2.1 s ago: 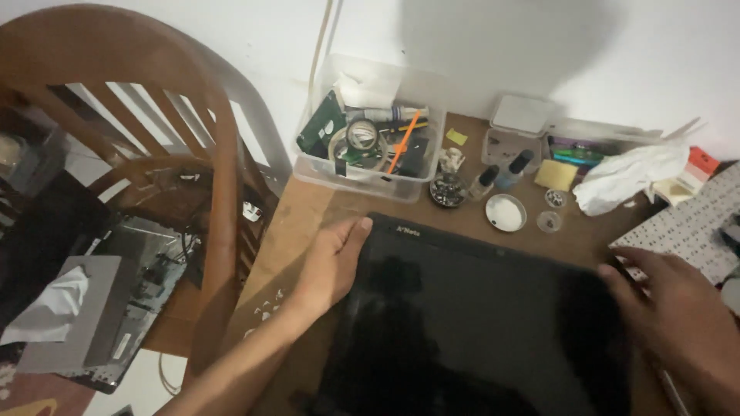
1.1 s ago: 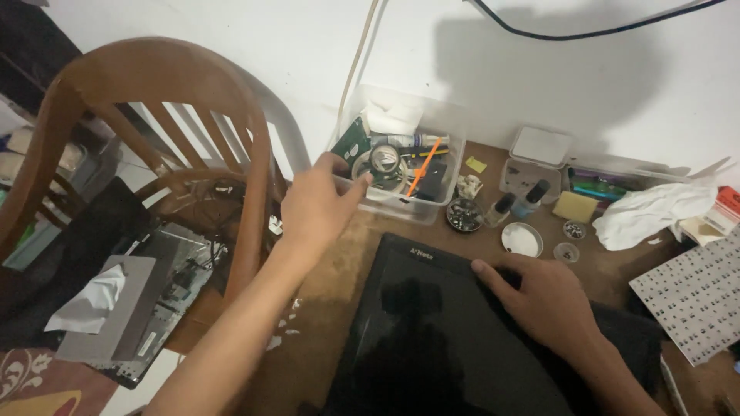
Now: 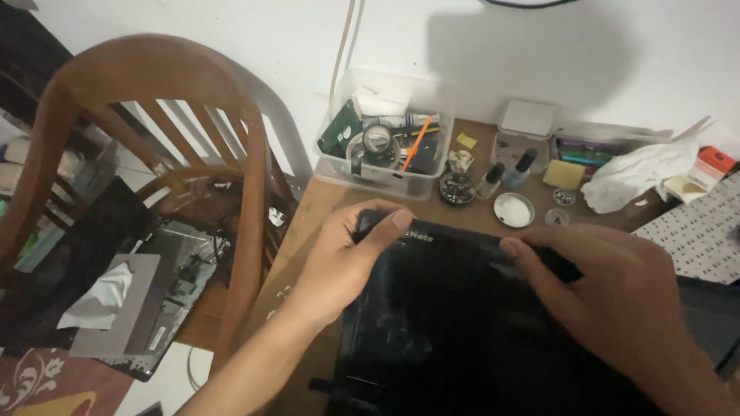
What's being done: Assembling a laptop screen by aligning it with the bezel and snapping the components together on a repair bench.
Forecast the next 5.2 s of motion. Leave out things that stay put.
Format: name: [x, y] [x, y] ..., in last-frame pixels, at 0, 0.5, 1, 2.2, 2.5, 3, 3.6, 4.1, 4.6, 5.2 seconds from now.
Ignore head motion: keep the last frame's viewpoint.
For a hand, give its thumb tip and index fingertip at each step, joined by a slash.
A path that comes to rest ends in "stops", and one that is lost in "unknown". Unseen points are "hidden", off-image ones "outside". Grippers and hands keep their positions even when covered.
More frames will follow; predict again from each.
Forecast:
black laptop with glossy screen: [509, 341] [537, 367] [512, 331] [487, 349] [487, 356] [469, 353] [460, 345] [451, 347] [475, 343] [479, 349]
left hand: [407, 214]/[414, 227] [418, 205]/[427, 219] [381, 201]/[398, 224] [314, 384]/[339, 386] outside/[340, 400] outside/[317, 414] outside/[311, 389] [299, 401]/[292, 399] [325, 392]/[315, 399] [308, 402]/[333, 405]
right hand: [513, 249]/[518, 244] [533, 237]/[551, 240] [518, 221]/[529, 215] [492, 268]/[498, 244] [492, 270]/[501, 243] [455, 272]/[463, 250] [376, 388]/[336, 390] outside/[327, 400] [409, 374]/[344, 367] [374, 405]/[350, 394]

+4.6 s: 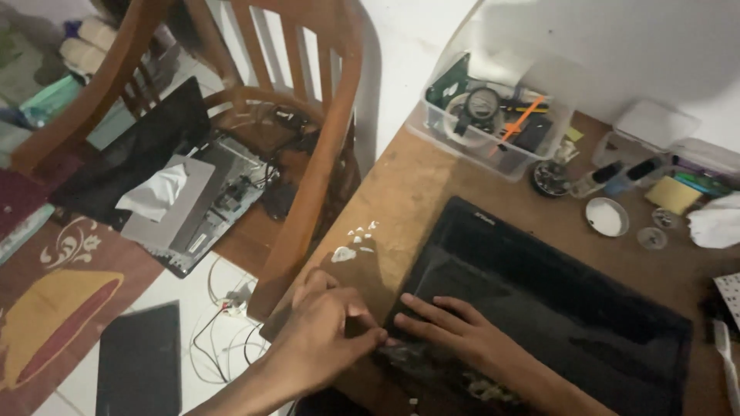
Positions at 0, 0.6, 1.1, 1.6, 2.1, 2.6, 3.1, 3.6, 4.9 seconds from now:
black laptop with glossy screen: [541, 333] [551, 339] [552, 347] [553, 344] [545, 342] [541, 347] [558, 357] [625, 318] [542, 336]
left hand: [383, 335]/[372, 339] [367, 339]/[391, 349] [370, 368]/[397, 349] [372, 368]/[395, 342] [424, 255]/[431, 214] [449, 245]/[461, 230] [438, 240]/[446, 216] [457, 173]/[458, 125] [397, 235]/[401, 215]
right hand: [459, 343]/[400, 318] [433, 361]/[409, 344] [444, 352]/[411, 322] [445, 349]/[409, 321] [687, 410]/[685, 393] outside outside/[703, 410] outside [682, 390]/[684, 369]

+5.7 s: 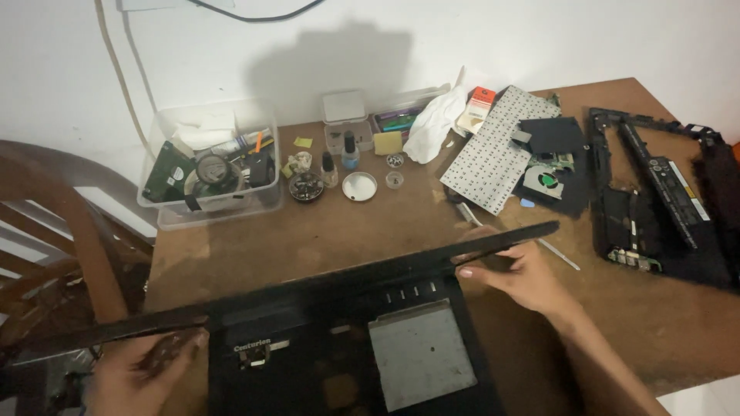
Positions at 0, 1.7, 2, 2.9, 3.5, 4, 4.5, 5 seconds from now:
black laptop with glossy screen: [335, 324] [342, 289] [337, 295] [332, 316] [334, 318] [337, 317] [341, 317] [337, 304]
left hand: [196, 348]/[189, 323] [46, 344]/[93, 317] [10, 353]/[87, 317] [181, 338]/[186, 329] [194, 336]/[191, 339] [191, 334]/[196, 330] [182, 336]/[182, 340] [170, 324]/[175, 304]
right hand: [461, 273]/[455, 258] [493, 214]/[482, 206] [469, 233]/[452, 222] [460, 313]/[401, 273] [478, 273]/[448, 270] [473, 272]/[456, 262] [481, 275]/[466, 264] [475, 257]/[474, 239]

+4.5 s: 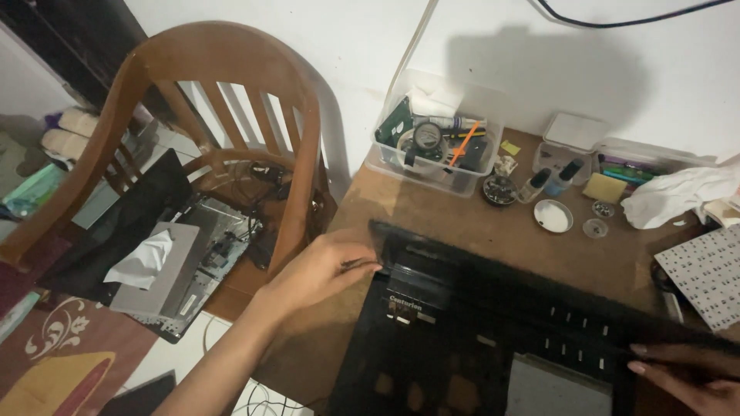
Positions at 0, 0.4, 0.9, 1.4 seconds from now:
black laptop with glossy screen: [499, 335] [506, 322] [506, 325] [501, 328]
left hand: [379, 270]/[374, 272] [382, 257]/[392, 243] [391, 266]/[388, 261] [395, 270]/[391, 267]
right hand: [646, 383]/[632, 361] [650, 360]/[660, 342] [660, 366]/[659, 344] [661, 369]/[660, 351]

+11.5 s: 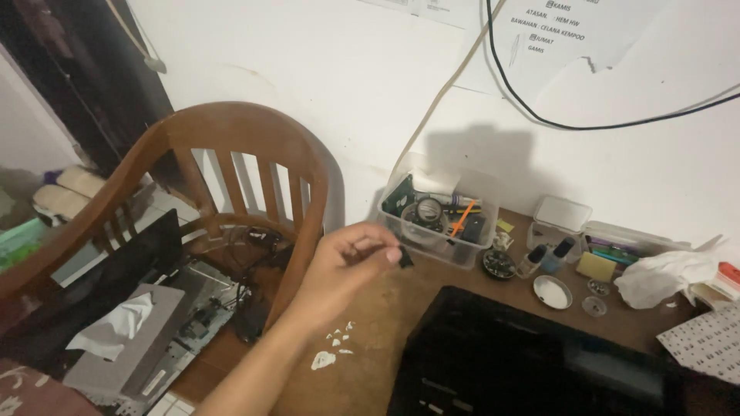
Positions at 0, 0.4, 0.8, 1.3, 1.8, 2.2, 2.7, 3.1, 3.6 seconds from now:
black laptop with glossy screen: [538, 364] [530, 386] [539, 411] [538, 410] [535, 402] [537, 404] [541, 404] [546, 400] [511, 375]
small strip of black tape: [405, 258] [437, 321] [442, 315] [447, 309] [447, 304] [452, 308] hidden hidden hidden
left hand: [397, 255]/[399, 246] [436, 327]/[431, 317] [432, 316]/[430, 315] [434, 306]/[435, 307] [442, 308]/[441, 297] [444, 302]/[437, 305] [454, 297]/[464, 300] [435, 301]/[420, 307] [438, 324]/[442, 270]

